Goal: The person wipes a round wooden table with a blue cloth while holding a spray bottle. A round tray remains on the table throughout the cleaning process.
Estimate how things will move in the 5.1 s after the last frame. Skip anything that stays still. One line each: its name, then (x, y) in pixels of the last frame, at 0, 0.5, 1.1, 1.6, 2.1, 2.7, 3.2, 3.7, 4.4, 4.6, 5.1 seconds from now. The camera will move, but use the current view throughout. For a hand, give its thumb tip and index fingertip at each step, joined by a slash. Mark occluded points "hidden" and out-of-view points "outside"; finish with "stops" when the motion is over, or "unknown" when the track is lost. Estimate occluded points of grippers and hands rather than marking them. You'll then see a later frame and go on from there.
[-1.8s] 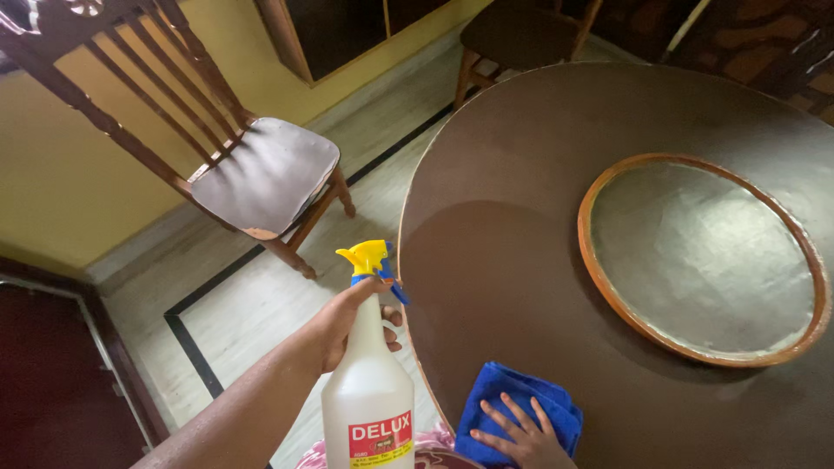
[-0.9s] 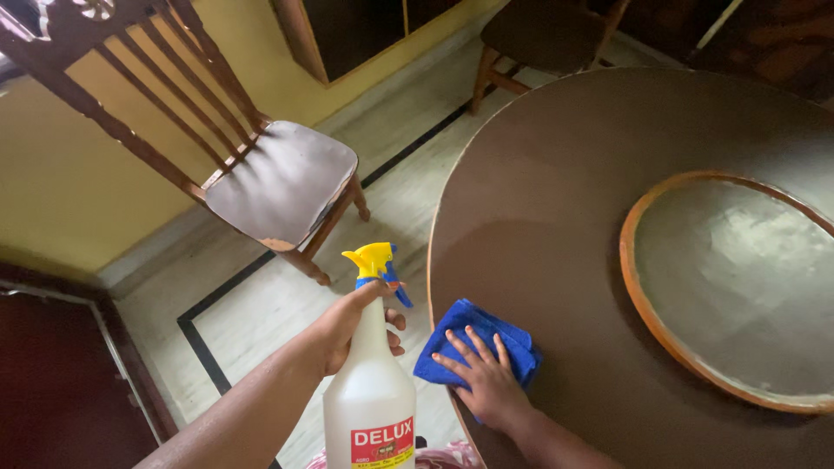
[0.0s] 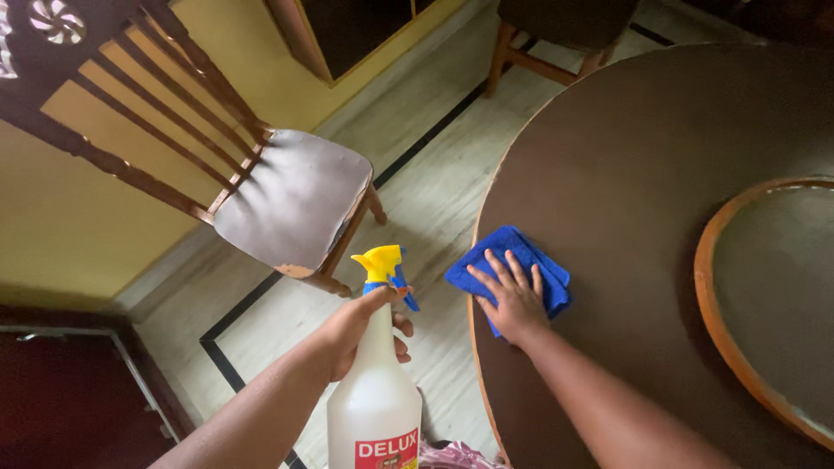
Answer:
white spray bottle with yellow nozzle: (374, 384) (389, 359) (388, 380) (381, 407) (367, 402) (383, 414) (373, 417) (394, 375) (407, 337) (409, 330) (390, 322)
blue cloth: (509, 278) (585, 247) (662, 344) (607, 443) outside (540, 420) (654, 460) (528, 394) (593, 403) (556, 390) (501, 344)
left hand: (395, 293)/(409, 297) (411, 276)/(420, 285) (418, 294)/(422, 317) (411, 320)/(423, 327) (400, 319)/(409, 334) (416, 322)/(422, 342) (401, 323)/(417, 332) (431, 300)/(434, 314) (455, 274)/(460, 293) (458, 274)/(461, 291) (433, 260)/(440, 276)
right hand: (478, 299)/(470, 267) (546, 251)/(553, 222) (615, 331)/(634, 304) (560, 437)/(574, 402) (646, 465)/(676, 443) (497, 436)/(497, 397) (605, 446)/(623, 412) (487, 411)/(489, 371) (547, 395)/(567, 365) (511, 397)/(523, 362) (464, 370)/(458, 332)

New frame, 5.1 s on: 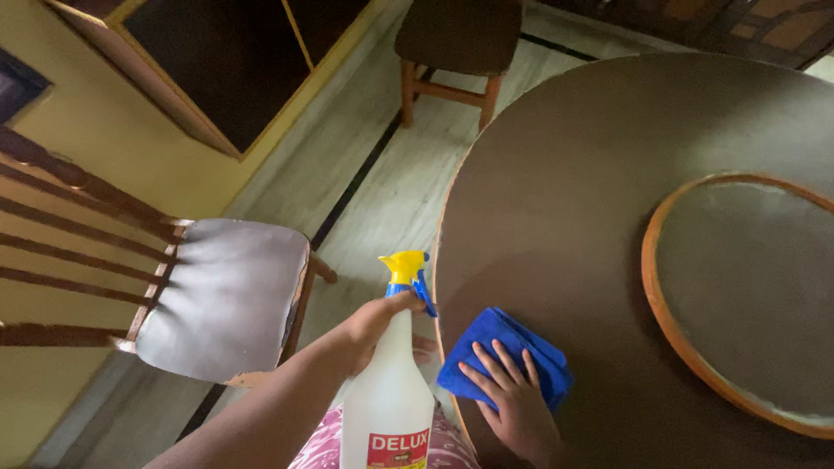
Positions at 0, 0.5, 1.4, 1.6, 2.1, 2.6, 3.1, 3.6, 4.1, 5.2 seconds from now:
white spray bottle with yellow nozzle: (391, 380) (373, 363) (373, 340) (371, 346) (366, 374) (371, 384) (356, 395) (373, 397) (388, 368) (370, 289)
blue cloth: (506, 363) (483, 296) (530, 213) (560, 233) (591, 318) (530, 394) (590, 417) (516, 386) (591, 368) (565, 309)
left hand: (419, 302)/(428, 313) (391, 282)/(404, 298) (388, 265)/(398, 281) (389, 273)/(397, 287) (387, 299)/(399, 311) (399, 307)/(409, 319) (384, 320)/(396, 330) (403, 317)/(414, 329) (417, 292)/(424, 302) (394, 217)/(411, 233)
right hand: (476, 400)/(461, 364) (457, 326)/(442, 294) (495, 220)/(498, 193) (525, 235)/(532, 207) (549, 314)/(564, 285) (493, 415)/(493, 377) (543, 403)/(564, 369) (482, 411)/(477, 373) (547, 371)/(558, 335) (527, 316)/(537, 282)

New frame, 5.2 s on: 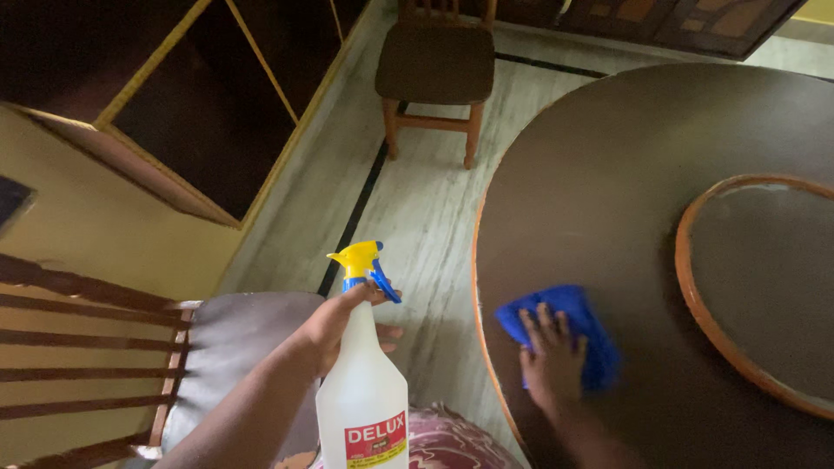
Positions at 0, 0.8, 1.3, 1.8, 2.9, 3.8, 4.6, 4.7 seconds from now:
white spray bottle with yellow nozzle: (362, 373) (357, 365) (355, 366) (363, 364) (372, 352) (419, 363) (429, 379) (425, 378)
blue cloth: (559, 336) (625, 339) (618, 361) (523, 358) (492, 331) (625, 365) (571, 395) (547, 391)
left hand: (373, 289)/(393, 298) (364, 283)/(386, 296) (374, 286)/(391, 294) (380, 285)/(399, 296) (398, 272)/(403, 287) (457, 294)/(463, 308) (470, 310)/(475, 324) (462, 309)/(471, 324)
right hand: (524, 350)/(526, 313) (588, 332)/(598, 303) (579, 358)/(590, 324) (494, 383)/(484, 345) (457, 359)/(449, 325) (582, 365)/(594, 331) (533, 413)/(534, 370) (512, 416)/(506, 373)

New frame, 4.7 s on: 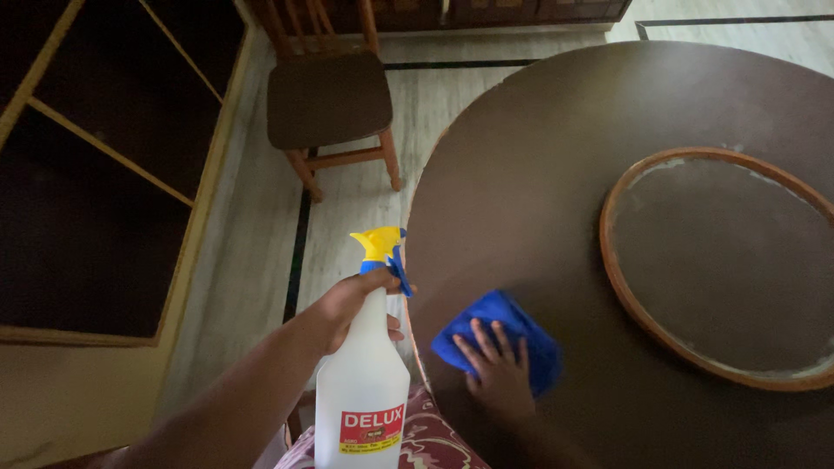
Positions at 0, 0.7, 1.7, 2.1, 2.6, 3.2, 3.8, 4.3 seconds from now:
white spray bottle with yellow nozzle: (365, 357) (337, 348) (321, 330) (318, 329) (327, 331) (309, 345) (324, 335) (339, 340)
blue cloth: (498, 343) (545, 287) (514, 270) (515, 274) (459, 288) (453, 227) (566, 236) (595, 298)
left hand: (391, 278)/(406, 292) (358, 268)/(377, 280) (340, 250)/(359, 263) (337, 251)/(356, 263) (348, 254)/(366, 268) (324, 266)/(343, 279) (340, 258)/(359, 273) (361, 264)/(377, 280)
right hand: (468, 375)/(456, 334) (513, 286)/(522, 256) (484, 290)/(482, 255) (476, 277)/(490, 250) (428, 315)/(419, 284) (421, 242)/(421, 214) (530, 234)/(543, 206) (556, 296)/(570, 268)

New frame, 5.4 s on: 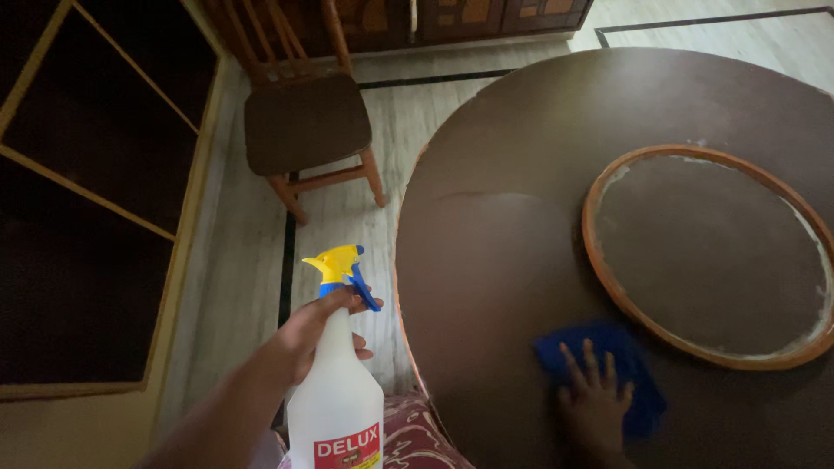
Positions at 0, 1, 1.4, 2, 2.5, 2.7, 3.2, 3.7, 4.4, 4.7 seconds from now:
white spray bottle with yellow nozzle: (335, 379) (341, 357) (340, 353) (329, 342) (333, 342) (327, 338) (332, 330) (334, 326) (345, 307) (356, 298)
blue cloth: (601, 378) (564, 328) (488, 321) (585, 317) (543, 321) (597, 325) (511, 331) (593, 342) (568, 338) (573, 359)
left hand: (352, 294)/(369, 297) (355, 273)/(373, 285) (358, 273)/(376, 283) (347, 262)/(366, 276) (351, 265)/(369, 277) (342, 261)/(360, 268) (349, 254)/(367, 262) (358, 249)/(371, 260) (372, 229)/(388, 243) (390, 226)/(403, 237)
right hand: (558, 396)/(565, 346) (524, 329)/(534, 295) (460, 347)/(450, 310) (547, 314)/(561, 279) (519, 348)/(513, 305) (563, 334)/(571, 296) (481, 346)/(483, 307) (555, 336)/(570, 303) (535, 354)/(543, 311) (528, 358)/(552, 320)

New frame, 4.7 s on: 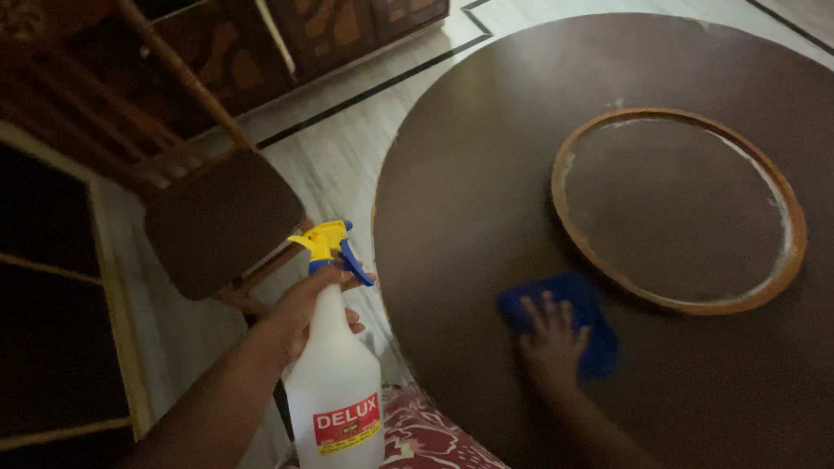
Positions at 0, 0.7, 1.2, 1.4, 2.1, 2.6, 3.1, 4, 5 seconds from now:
white spray bottle with yellow nozzle: (332, 357) (374, 308) (364, 281) (357, 279) (341, 260) (331, 263) (359, 276) (373, 284) (340, 261)
blue cloth: (559, 324) (579, 319) (486, 291) (515, 273) (447, 235) (522, 223) (471, 273) (470, 298) (485, 267)
left hand: (340, 272)/(357, 277) (401, 233)/(416, 248) (392, 212)/(409, 228) (383, 213)/(399, 227) (370, 194)/(386, 212) (362, 195)/(380, 211) (393, 208)/(403, 222) (409, 217)/(418, 239) (374, 203)/(388, 221)
right hand: (520, 340)/(527, 296) (543, 333)/(550, 293) (460, 326)/(448, 285) (491, 301)/(483, 261) (423, 275)/(412, 233) (489, 233)/(500, 197) (452, 316)/(434, 276) (443, 331)/(432, 294) (453, 288)/(457, 250)

